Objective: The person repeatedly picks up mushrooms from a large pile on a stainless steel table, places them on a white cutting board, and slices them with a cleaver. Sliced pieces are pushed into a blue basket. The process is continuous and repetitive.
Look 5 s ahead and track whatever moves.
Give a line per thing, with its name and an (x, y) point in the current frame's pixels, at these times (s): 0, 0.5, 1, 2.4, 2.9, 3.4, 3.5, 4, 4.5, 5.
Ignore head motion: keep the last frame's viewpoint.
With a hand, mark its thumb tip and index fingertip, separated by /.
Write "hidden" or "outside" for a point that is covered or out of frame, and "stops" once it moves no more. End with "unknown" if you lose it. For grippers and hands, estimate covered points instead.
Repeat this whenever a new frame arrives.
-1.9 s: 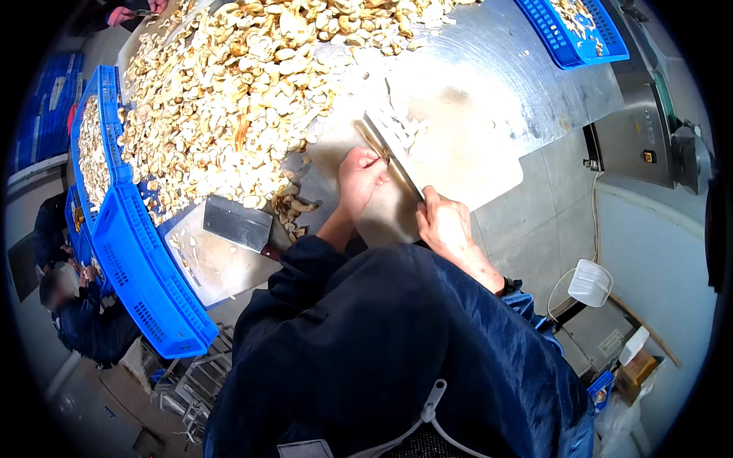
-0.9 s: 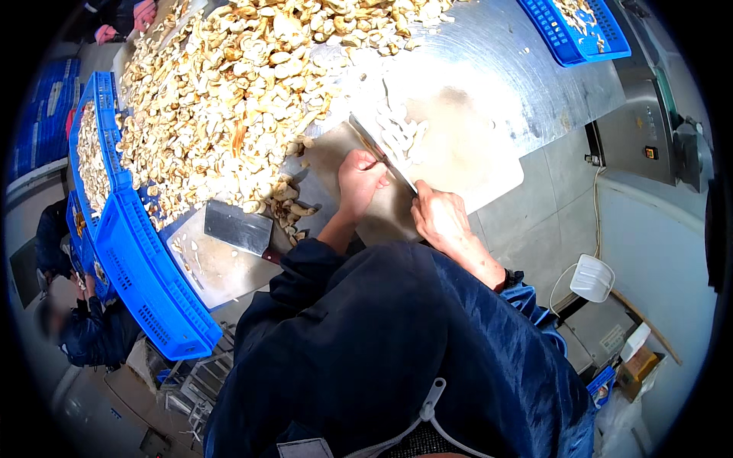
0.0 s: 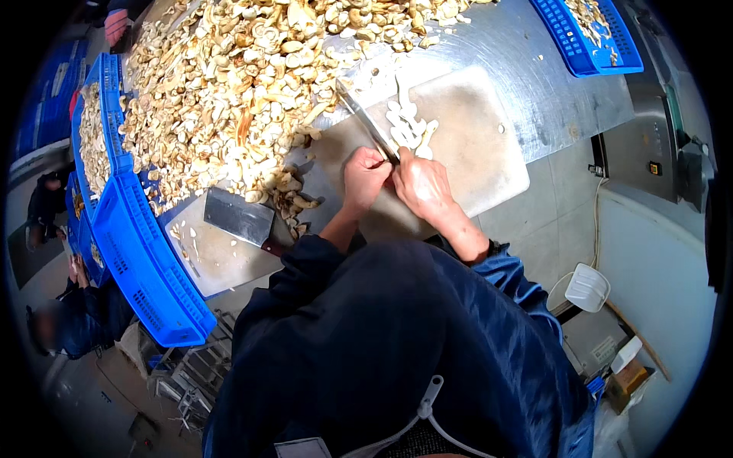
cleaver with dark blade and red handle: (370, 125) (477, 148) (449, 166) (109, 165) (348, 159) (387, 176) (385, 178) (389, 186) (440, 161) (434, 144)
left hand: (389, 163)/(383, 161) (377, 162)/(367, 142) (421, 153)/(408, 110) (72, 194)/(75, 190) (222, 256)/(218, 254) (272, 262)/(270, 258) (273, 260)/(270, 256) (265, 252)/(263, 249) (229, 167)/(222, 154) (254, 40)/(236, 30)
right hand: (399, 168)/(405, 164) (489, 181)/(486, 184) (454, 197)/(450, 201) (135, 195)/(149, 184) (368, 191)/(375, 195) (407, 207)/(414, 208) (405, 208)/(413, 213) (405, 225)/(408, 226) (445, 196)/(445, 196) (444, 180)/(444, 179)

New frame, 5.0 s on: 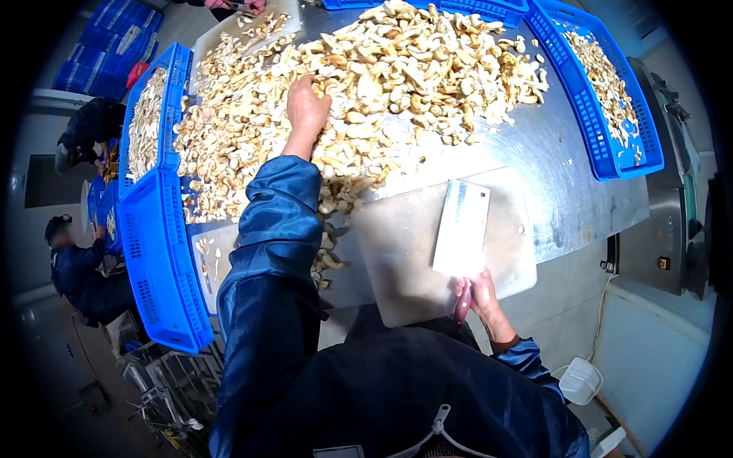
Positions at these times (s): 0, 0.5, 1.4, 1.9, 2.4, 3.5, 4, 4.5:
cleaver with dark blade and red handle: (462, 235) (454, 231) (440, 239) (456, 244) (454, 247) (503, 252) (491, 240) (494, 238)
small yellow-brown mushroom: hidden (406, 218) (410, 223) (429, 231) (428, 235) (436, 236) (436, 236) (437, 229)
left hand: (327, 95)/(313, 78) (414, 226)/(405, 217) (411, 229)/(407, 220) (429, 235)/(427, 223) (427, 241)/(426, 229) (455, 213)/(461, 207) (576, 112)/(568, 98) (438, 239)/(439, 221)
right hand: (462, 269)/(462, 268) (462, 273)/(464, 263) (453, 283)/(460, 277) (462, 290)/(467, 287) (465, 288)/(464, 279) (496, 283)/(495, 284) (484, 269)/(486, 273) (490, 268)/(491, 270)

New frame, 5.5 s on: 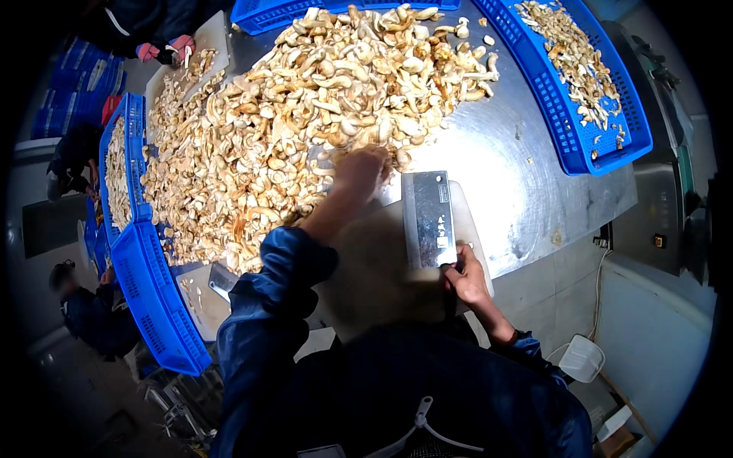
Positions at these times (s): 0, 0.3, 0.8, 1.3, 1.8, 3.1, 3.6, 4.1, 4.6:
cleaver with dark blade and red handle: (431, 227) (448, 226) (454, 220) (463, 229) (425, 252) (413, 241) (467, 273) (469, 272) (461, 264)
long white mushroom stem: hidden hidden hidden hidden (371, 274) (371, 274) (371, 274) (402, 265) (464, 190)
round mushroom cap: hidden hidden hidden hidden (374, 269) (364, 238) (354, 257) hidden hidden
left hand: (380, 167)/(379, 162) (363, 142)/(362, 138) (369, 156)/(362, 149) (379, 144)/(378, 139) (372, 245)/(380, 241) (375, 247)/(361, 229) (362, 261)/(358, 239) (403, 225)/(411, 224) (456, 130)/(464, 141)
right hand: (448, 265)/(450, 256) (465, 265)/(462, 262) (468, 266)/(467, 266) (472, 277)/(472, 277) (440, 300)/(442, 297) (426, 287)/(431, 282) (465, 316)/(465, 313) (465, 318)/(464, 317) (461, 308)/(459, 304)

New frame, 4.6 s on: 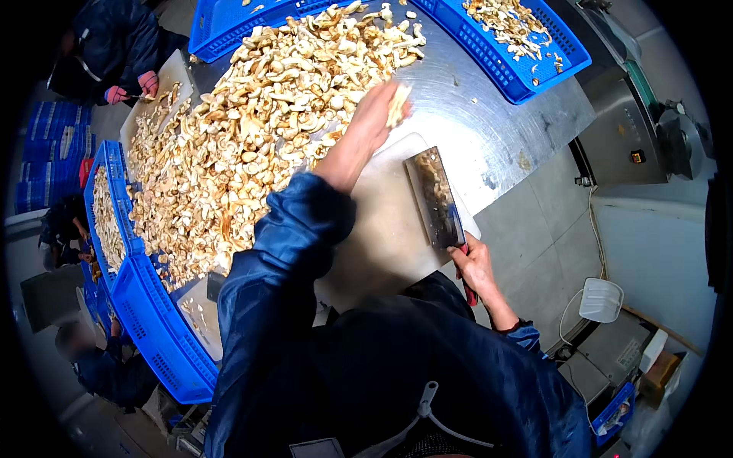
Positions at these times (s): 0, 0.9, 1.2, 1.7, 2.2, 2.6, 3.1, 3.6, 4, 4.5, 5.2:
cleaver with dark blade and red handle: (438, 206) (422, 181) (417, 177) (414, 178) (416, 178) (414, 179) (411, 180) (412, 179) (413, 174) (437, 179) (426, 207)
thin yellow mushroom stem: hidden (378, 65) (438, 24) hidden hidden hidden hidden hidden hidden hidden hidden
long-stemmed tan mushroom: hidden hidden hidden hidden hidden hidden hidden hidden (362, 55) (346, 91) (386, 191)
left hand: (393, 84)/(404, 92) (369, 68)/(367, 69) (431, 31)/(425, 29) (386, 111)/(387, 81) (342, 126)/(339, 121) (367, 69)/(368, 61) (335, 49)/(332, 48) (371, 72)/(369, 63) (359, 72)/(355, 71) (339, 92)/(351, 86) (386, 200)/(383, 189)
right hand: (451, 248)/(449, 246) (437, 220)/(433, 218) (431, 215)/(429, 213) (432, 218)/(431, 216) (433, 217)/(433, 216) (432, 217)/(430, 214) (429, 219)/(427, 216) (430, 217)/(427, 213) (432, 213)/(428, 212) (454, 219)/(451, 218) (455, 245)/(459, 238)

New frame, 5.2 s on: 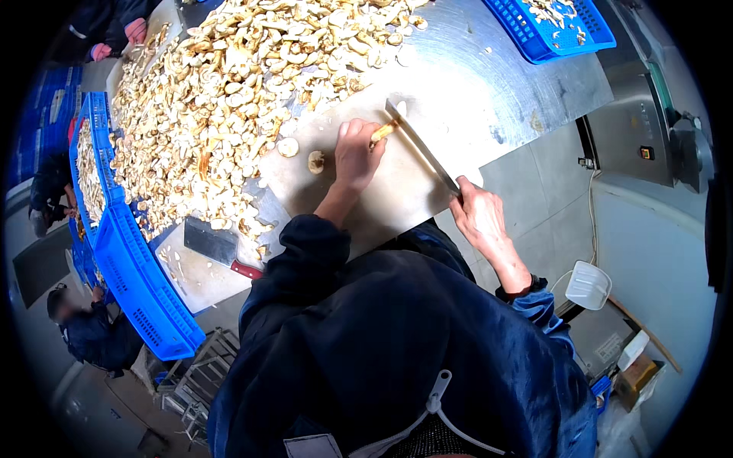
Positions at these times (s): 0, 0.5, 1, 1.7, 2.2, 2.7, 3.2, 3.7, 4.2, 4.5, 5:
cleaver with dark blade and red handle: (426, 151) (407, 141) (487, 122) (483, 148) (466, 140) (417, 133) (430, 134) (407, 149) stops
long-stemmed tan mushroom: (383, 132) (381, 136) (397, 119) (393, 112) hidden hidden hidden hidden hidden hidden hidden
brown-capped mushroom: hidden hidden hidden hidden hidden hidden (382, 26) (430, 32) (467, 41) stops
left hand: (382, 141)/(380, 128) (383, 141)/(381, 134) (393, 127)/(401, 117) (392, 117)/(389, 112) (411, 16)/outside outside (380, 22)/(383, 26) outside outside outside outside
right hand: (455, 196)/(460, 190) (440, 190)/(444, 180) (497, 173)/(494, 173) (490, 197)/(490, 200) (479, 189)/(474, 186) (441, 179)/(441, 178) (459, 177)/(457, 175) (439, 188)/(436, 188) stops

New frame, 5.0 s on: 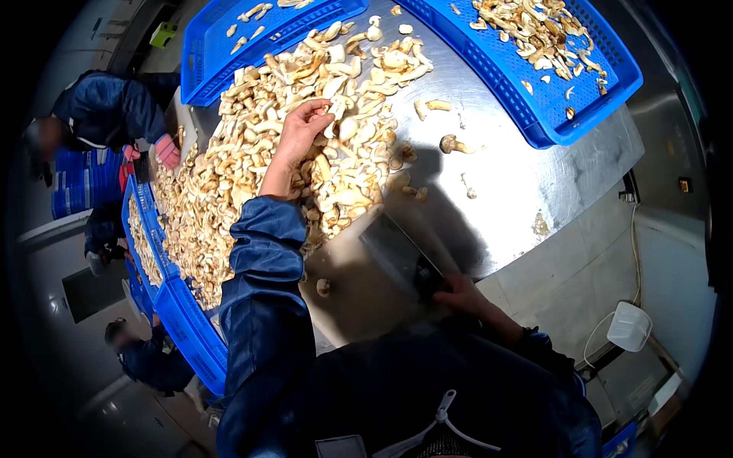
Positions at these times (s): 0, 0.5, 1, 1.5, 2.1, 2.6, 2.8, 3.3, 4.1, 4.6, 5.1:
cleaver with dark blade and red handle: (405, 259) (416, 249) (437, 242) (421, 267) (426, 255) (408, 266) (399, 262) (394, 272) (388, 287) (368, 264) (379, 287)
brown-stained mushroom: (328, 109) (326, 142) (321, 187) (377, 249) (369, 251) (372, 249) (371, 251) (369, 259) (373, 260) (371, 262) hidden
left hand: (333, 115)/(330, 105) (311, 144)/(322, 116) (331, 194)/(322, 184) (374, 274)/(365, 258) (370, 264)/(363, 251) (373, 258)/(365, 250) (375, 259)/(365, 252) (381, 263)/(362, 252) (372, 264)/(369, 263) (376, 265)/(371, 266) (377, 263)/(376, 262)
right hand: (435, 296)/(438, 291) (438, 287)/(435, 278) (454, 291)/(452, 288) (445, 310)/(455, 307) (450, 301)/(459, 298) (448, 305)/(450, 295) (432, 297)/(435, 285) (422, 317)/(431, 311) (420, 325)/(427, 318) (402, 300)/(405, 289) (412, 322)/(415, 317)

